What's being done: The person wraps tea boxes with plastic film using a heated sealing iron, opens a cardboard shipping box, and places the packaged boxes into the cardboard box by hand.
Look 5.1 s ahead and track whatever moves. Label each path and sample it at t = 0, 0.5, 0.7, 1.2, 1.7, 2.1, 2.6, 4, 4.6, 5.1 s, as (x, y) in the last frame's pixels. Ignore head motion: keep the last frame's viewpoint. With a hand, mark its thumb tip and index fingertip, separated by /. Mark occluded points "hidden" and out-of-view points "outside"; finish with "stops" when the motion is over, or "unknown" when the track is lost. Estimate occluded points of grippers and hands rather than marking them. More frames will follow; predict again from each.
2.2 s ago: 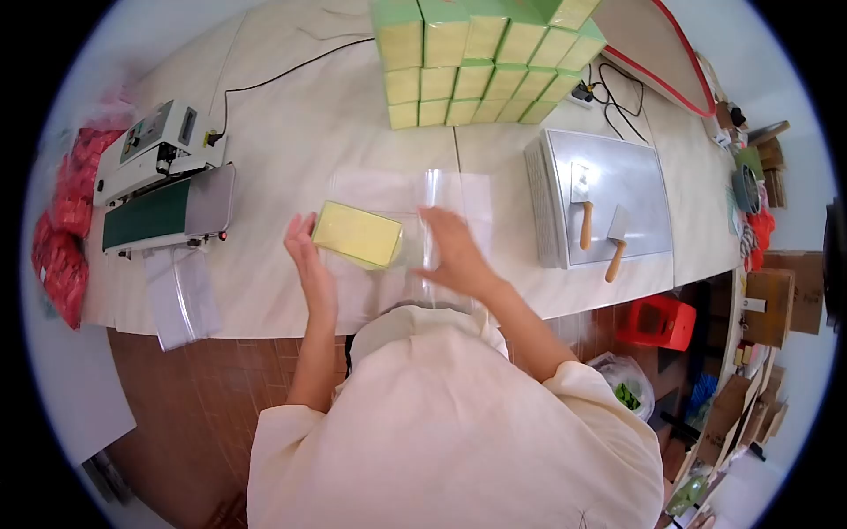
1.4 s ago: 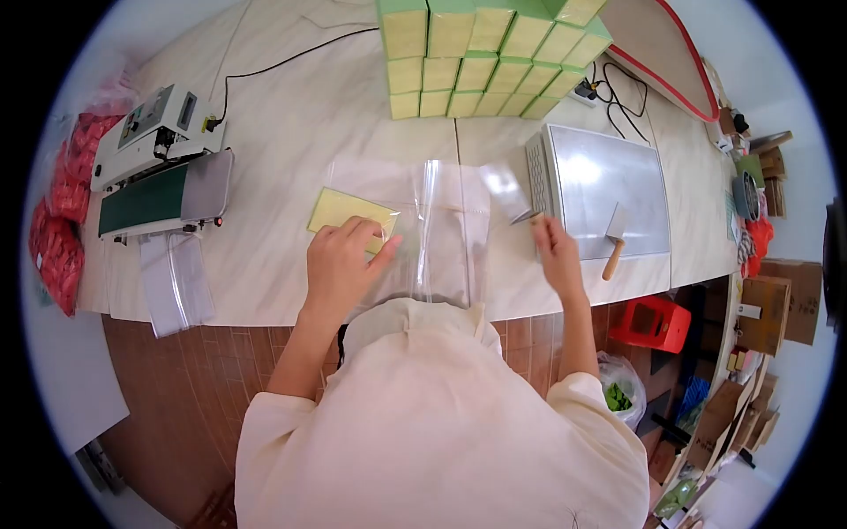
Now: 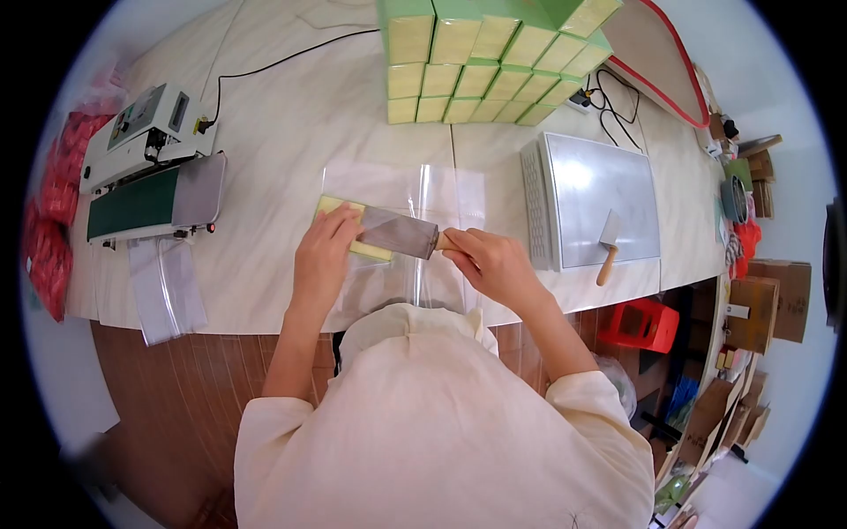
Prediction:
green and yellow tea box: (352, 227) (360, 228) (356, 229) (350, 234) (356, 228) (359, 229) (363, 242) (354, 236) stops
metal sealing spatula with wooden handle: (421, 239) (458, 231) (415, 217) (367, 250) (362, 257) (362, 267) (418, 288) (423, 281) (343, 254) (349, 250)
left hand: (351, 232)/(354, 227) (349, 234)/(347, 231) (338, 239)/(339, 234) (332, 265)/(339, 231) (353, 256)/(352, 249) (348, 247)/(346, 245) (353, 240)/(346, 239) (273, 220)/(321, 194) (273, 220)/(315, 197) (278, 217)/(312, 203)
right hand: (450, 250)/(452, 243) (493, 250)/(494, 235) (450, 233)/(453, 219) (412, 259)/(409, 243) (405, 262)/(403, 249) (403, 277)/(403, 263) (462, 297)/(464, 283) (465, 299)/(465, 282) (386, 266)/(387, 249) (390, 262)/(394, 243)

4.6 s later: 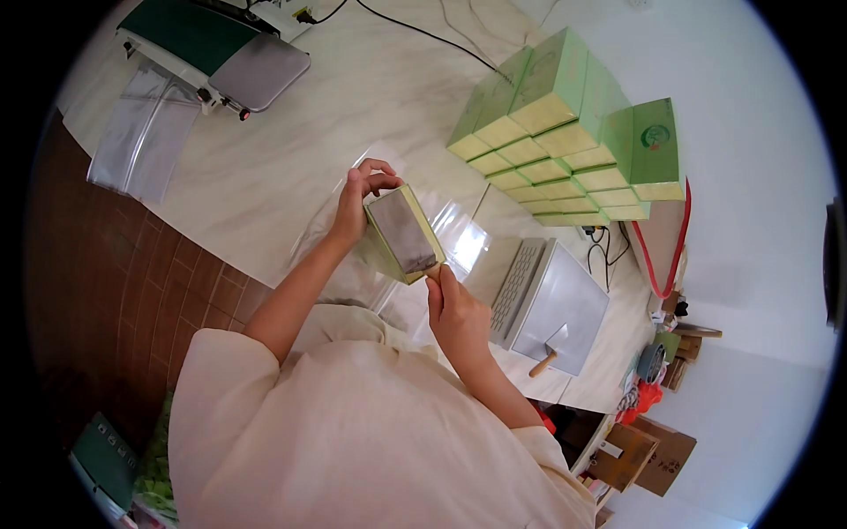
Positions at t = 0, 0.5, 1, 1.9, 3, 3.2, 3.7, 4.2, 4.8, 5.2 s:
green and yellow tea box: (397, 234) (400, 236) (401, 235) (406, 240) (388, 223) (397, 221) (423, 238) (417, 237) (417, 237) (429, 245)
metal sealing spatula with wooden handle: (416, 253) (421, 252) (424, 255) (554, 312) stops
left hand: (350, 167)/(390, 175) (354, 168)/(382, 178) (352, 166)/(378, 178) (382, 206)/(376, 181) (310, 172)/(370, 181) (356, 190)/(378, 186) (425, 225)/(423, 186) (404, 189)/(397, 188) (433, 287)/(438, 275) (464, 258)/(471, 257)
right hand: (431, 282)/(440, 268) (434, 281)/(448, 267) (438, 284)/(448, 278) (558, 321)/(547, 327) (434, 313)/(472, 271) (408, 292)/(452, 257) (432, 270)/(482, 241) (508, 284)/(507, 279) (551, 360)/(552, 370) (548, 357)/(547, 362)

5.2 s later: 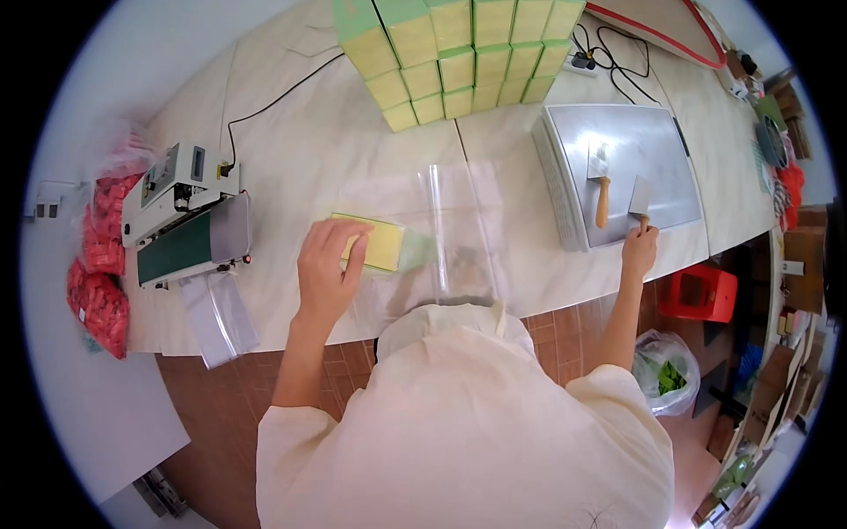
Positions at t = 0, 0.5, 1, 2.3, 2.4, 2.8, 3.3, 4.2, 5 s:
metal sealing spatula with wooden handle: (639, 212) (529, 235) (472, 261) (416, 261) (416, 261) (454, 275) (424, 274) (412, 248) (542, 249)
left hand: (365, 245)/(369, 240) (388, 223)/(389, 218) (402, 231)/(390, 233) (360, 258)/(353, 252) (363, 252)/(355, 248) (362, 244)/(356, 242) (358, 237)/(356, 232) (364, 238)/(361, 239) (356, 263)/(312, 214)
right hand: (639, 226)/(644, 232) (556, 249)/(560, 240) (500, 275)/(504, 262) (441, 276)/(442, 267) (442, 280)/(441, 268) (479, 293)/(478, 276) (449, 292)/(447, 276) (436, 256)/(434, 254) (544, 263)/(543, 269)

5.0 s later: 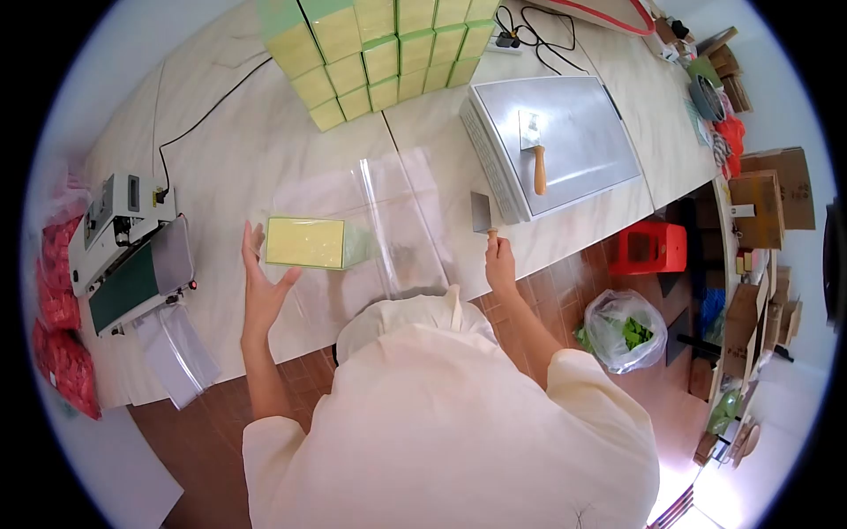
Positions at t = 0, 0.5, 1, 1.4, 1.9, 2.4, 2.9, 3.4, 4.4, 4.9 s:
green and yellow tea box: (310, 243) (306, 244) (370, 215) (382, 207) (306, 244) (302, 248) stops
metal sealing spatula with wooden handle: (535, 143) (535, 143) (535, 143) (535, 143) (535, 143) (529, 143) (473, 169) (388, 260) (360, 245) (350, 224)
metal sealing spatula with wooden handle: (484, 226) (489, 202) stops
left hand: (300, 266)/(250, 223) (304, 270)/(274, 214) (345, 279)/(332, 243) (335, 177)/(369, 172) (256, 276)/(264, 241) (268, 250)/(275, 249) (333, 252)/(325, 252) (308, 254)/(303, 253) (294, 256)/(295, 252) (283, 265)/(285, 256)
right hand: (489, 239)/(488, 245) (479, 217)/(484, 217) (372, 265)/(406, 200) (371, 258)/(423, 210) (340, 273)/(336, 215) (528, 160)/(543, 154) (495, 179)/(494, 171) (425, 270)/(425, 257) (396, 251)/(393, 235) (383, 235)/(381, 221)

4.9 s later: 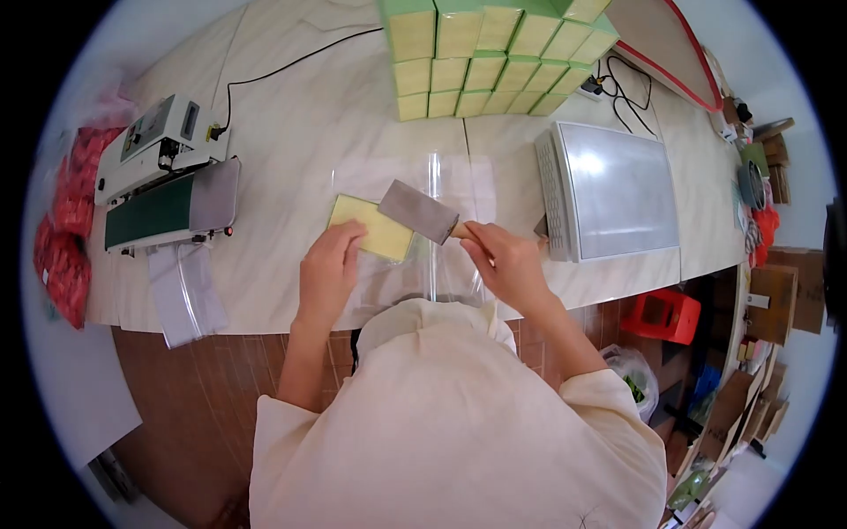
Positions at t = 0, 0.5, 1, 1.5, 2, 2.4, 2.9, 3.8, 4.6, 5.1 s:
metal sealing spatula with wooden handle: (439, 222) (400, 244) (397, 252) (461, 267) (395, 264) (408, 249) (451, 270) (384, 240) (389, 241) (449, 213)
left hand: (354, 242)/(358, 233) (358, 262)/(366, 235) (371, 246)/(369, 241) (370, 227)/(361, 227) (352, 204)/(352, 196) (296, 221)/(335, 185) (289, 211)/(333, 183) stops
right hand: (467, 242)/(469, 228) (433, 261)/(429, 243) (425, 267)/(424, 258) (491, 282)/(491, 268) (428, 279)/(427, 269) (438, 268)/(439, 253) (478, 295)/(482, 278) (408, 259)/(412, 243) (411, 259)/(415, 248) (472, 236)/(475, 237)

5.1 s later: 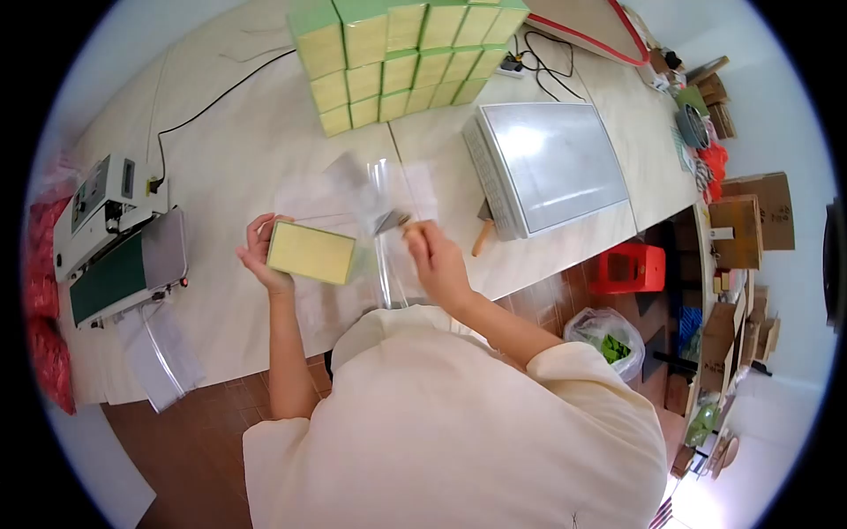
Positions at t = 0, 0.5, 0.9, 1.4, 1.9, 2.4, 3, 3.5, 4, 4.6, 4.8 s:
green and yellow tea box: (312, 253) (309, 259) (318, 234) (437, 136) outside outside stops
metal sealing spatula with wooden handle: (384, 217) (473, 197) stops
clear plastic film sheet: (368, 249) (368, 249) (368, 249) (368, 249) (368, 249) (368, 249) (350, 243) (347, 260) (336, 269) (348, 251) (355, 251)
left hand: (233, 248)/(271, 216) (233, 246)/(271, 216) (236, 226)/(276, 198) (276, 192)/(273, 175) (293, 293)/(267, 300) (301, 288)/(276, 289) (299, 279)/(288, 282) (313, 310)/(309, 306) (291, 293)/(298, 297) (298, 281)/(303, 291) (310, 286)/(311, 288)
right hand: (410, 234)/(415, 235) (466, 199)/(459, 206) (362, 275)/(367, 233) (472, 144)/(487, 116) outside outside (431, 267)/(445, 248) (361, 182)/(362, 167) (340, 217)/(346, 200) (413, 229)/(424, 209) (423, 256)/(427, 232)

